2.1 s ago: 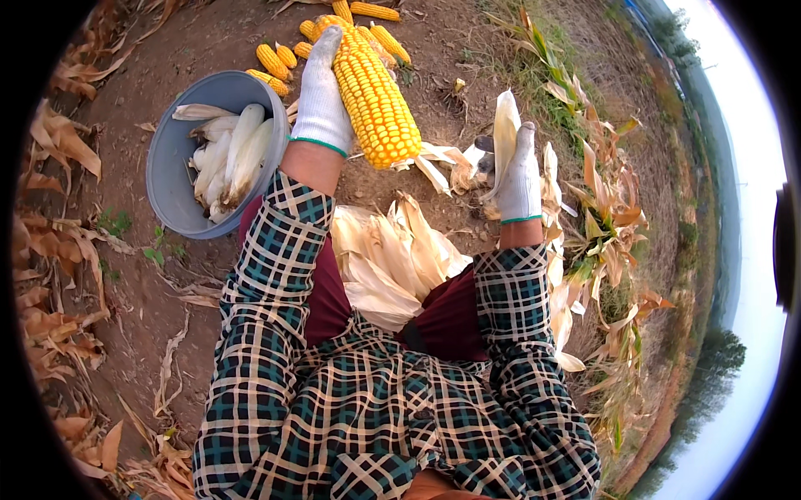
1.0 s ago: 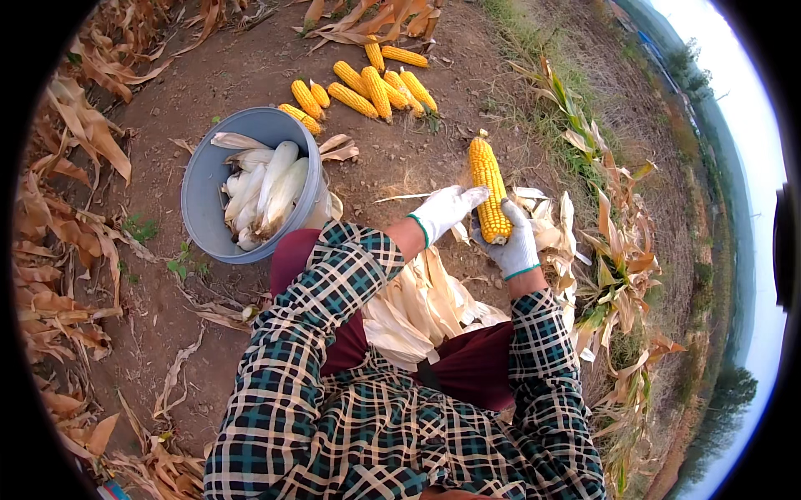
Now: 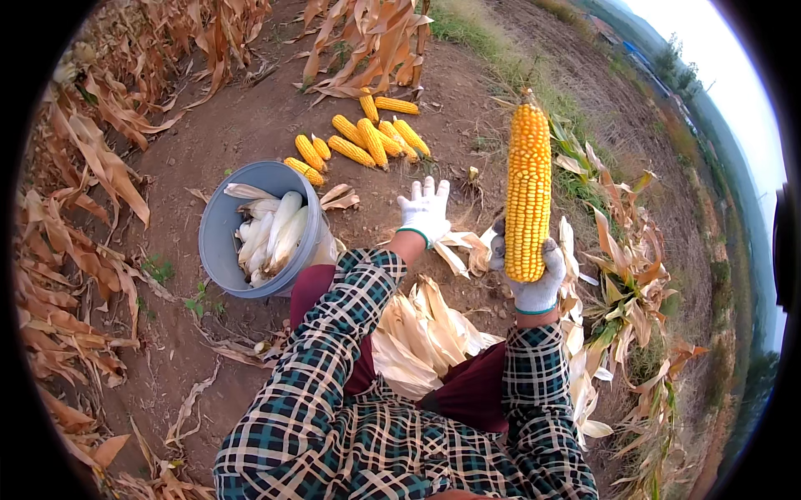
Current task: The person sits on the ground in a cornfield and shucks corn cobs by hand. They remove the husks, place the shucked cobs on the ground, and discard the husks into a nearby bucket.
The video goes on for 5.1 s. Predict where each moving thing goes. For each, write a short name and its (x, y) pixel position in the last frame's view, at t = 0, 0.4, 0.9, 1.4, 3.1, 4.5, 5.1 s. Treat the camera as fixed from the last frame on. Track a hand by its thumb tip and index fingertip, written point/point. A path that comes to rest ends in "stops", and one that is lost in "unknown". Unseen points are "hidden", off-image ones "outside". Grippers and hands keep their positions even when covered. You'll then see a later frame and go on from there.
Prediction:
shucked yellow corn cob: (528, 190) (558, 207) (503, 227) (416, 255) hidden (377, 140) (377, 140)
large corn ear in pale husk: (289, 237) (289, 237) (289, 237) (289, 237) (362, 147) (471, 186) (474, 216)
left hand: (446, 217)/(437, 182) (489, 207)/(486, 196) (478, 239)/(476, 221) (401, 249)/(416, 253) (339, 203)/(319, 152) (476, 222)/(469, 197) (475, 235)/(470, 220)
right hand: (548, 243)/(516, 211) (553, 211)/(545, 196) (553, 196)/(529, 190) (579, 218)/(574, 215) (503, 201)/(482, 203) (506, 198)/(504, 190) (527, 190)/(539, 188)

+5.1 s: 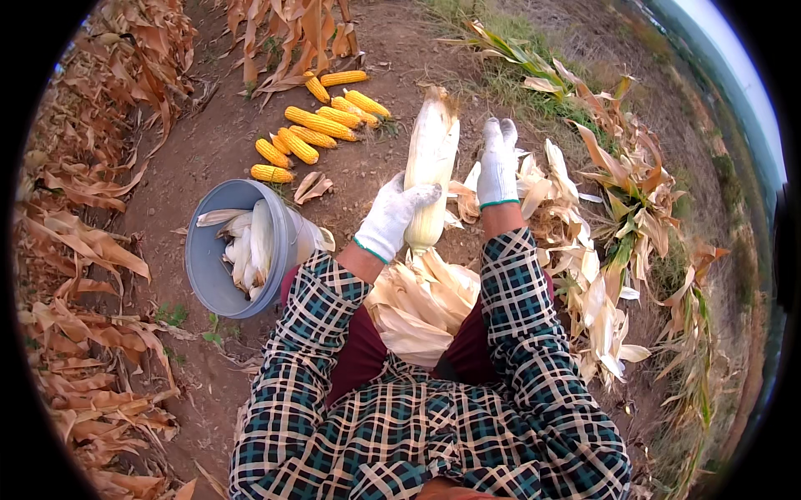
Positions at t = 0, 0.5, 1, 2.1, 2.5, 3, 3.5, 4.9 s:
large corn ear in pale husk: (431, 169) (418, 165) (398, 160) (421, 160) (405, 162) (407, 159) (435, 166) (450, 209)
left hand: (436, 189)/(429, 174) (424, 187)/(416, 170) (370, 156)/(394, 152) (437, 187)/(400, 155) (423, 184)/(395, 157) (411, 180)/(398, 153) (418, 180)/(405, 150) (428, 183)/(405, 169)
right hand: (483, 124)/(499, 118) (460, 137)/(476, 128) (427, 156)/(414, 152) (431, 164)/(442, 152) (434, 158)/(429, 156) (440, 155)/(435, 157) (466, 157)/(439, 144) (470, 187)/(442, 179)

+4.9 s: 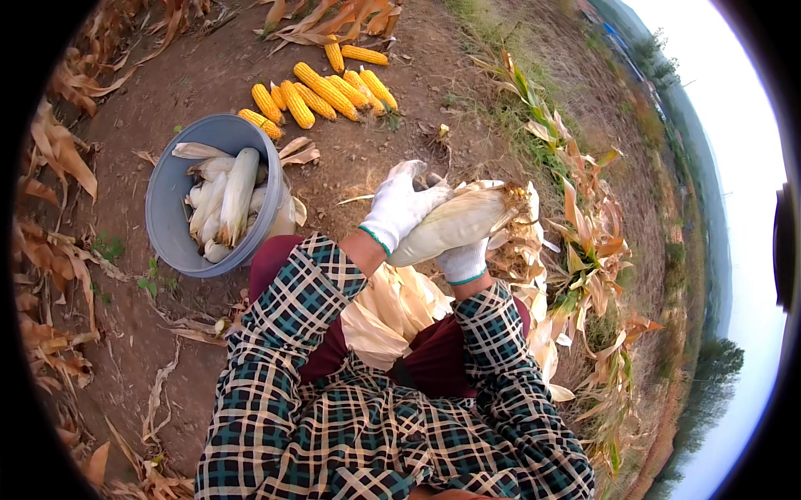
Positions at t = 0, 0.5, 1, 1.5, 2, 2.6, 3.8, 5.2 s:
large corn ear in pale husk: (454, 222) (431, 209) (441, 177) (425, 180) (412, 180) (340, 124) (400, 165) (435, 183)
bunch of pale corn husk leaves: hidden hidden hidden hidden hidden (467, 151) (442, 158) (537, 127)
left hand: (440, 191)/(415, 169) (431, 170)/(417, 140) (472, 184)/(446, 144) (428, 143)/(429, 132) (428, 138)/(421, 135) (289, 95)/(308, 96) (402, 126)/(407, 129) (416, 122)/(445, 143)
right hand: (478, 207)/(456, 192) (446, 192)/(430, 182) (461, 179)/(446, 167) (450, 168)/(456, 155) (437, 167)/(438, 168) (515, 176)/(513, 173) (387, 205)/(391, 186) (480, 167)/(447, 179)

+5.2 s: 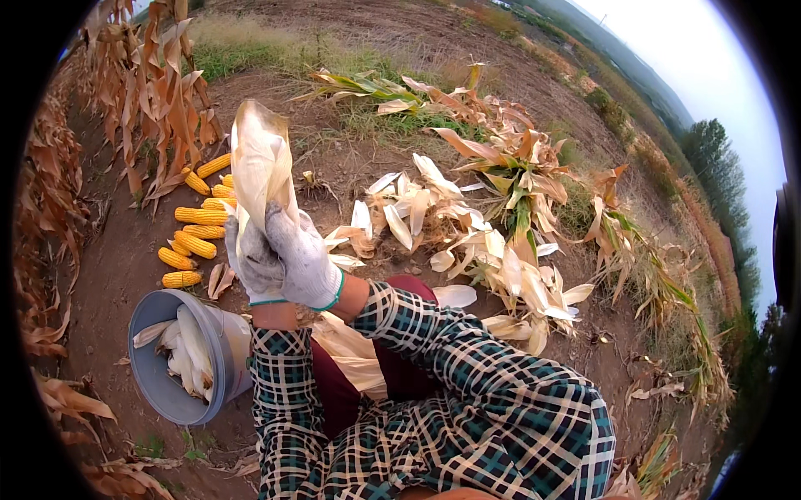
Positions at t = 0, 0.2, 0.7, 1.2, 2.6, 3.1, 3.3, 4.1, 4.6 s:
large corn ear in pale husk: (260, 250) (224, 239) (196, 277) (240, 285) (311, 217) (320, 196) (291, 226) (289, 213) (288, 210)
bunch of pale corn husk leaves: (262, 162) (290, 186) (328, 272) (344, 318) hidden hidden hidden hidden hidden
left hand: (231, 213)/(267, 206) (190, 238)/(210, 206) (160, 276)/(174, 249) (196, 254)/(217, 244) (262, 236)/(260, 224) (308, 242)/(290, 226) (285, 236)/(291, 221) (299, 230)/(269, 226) (294, 235)/(255, 226)
right hand: (249, 229)/(239, 255) (329, 162)/(316, 178) (345, 297)/(351, 294) (337, 300)/(342, 287) (329, 204)/(311, 212) (335, 199)/(322, 200) (313, 226)/(307, 218) (307, 214)/(302, 205) (307, 221)/(298, 216)

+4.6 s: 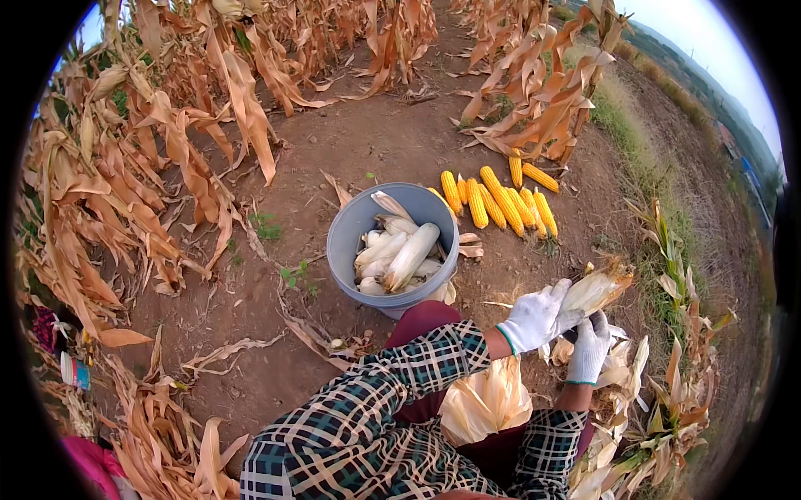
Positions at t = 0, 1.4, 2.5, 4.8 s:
large corn ear in pale husk: (588, 297) (573, 307) (589, 336) (565, 305)
left hand: (576, 316)/(563, 277) (570, 338)/(569, 301) (563, 369)/(582, 323) (572, 254)/(574, 249)
right hand: (586, 317)/(584, 305) (592, 315)/(585, 308) (611, 338)/(607, 318) (551, 337)/(569, 315)

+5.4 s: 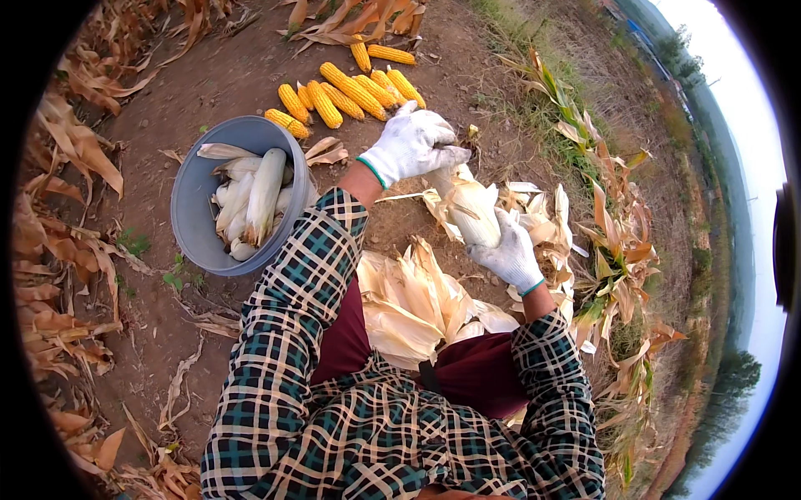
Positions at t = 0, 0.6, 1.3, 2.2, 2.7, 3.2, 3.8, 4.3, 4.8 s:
large corn ear in pale husk: (469, 206) (518, 195) (561, 180) (538, 176) (537, 175) (543, 178) (476, 177) (480, 193) (457, 161)
left hand: (460, 160)/(448, 143) (392, 133)/(369, 121) (399, 128)/(396, 107) (407, 95)/(401, 98) (424, 128)/(406, 97) (419, 106)/(399, 86) (465, 140)/(487, 138) (477, 151)/(492, 152) (442, 102)/(457, 104)
right hand: (474, 248)/(490, 202) (521, 241)/(529, 210) (554, 207)/(557, 194) (533, 204)/(531, 194) (531, 203)/(528, 194) (537, 203)/(532, 193) (499, 219)/(495, 190) (516, 198)/(521, 184) (509, 231)/(511, 218)

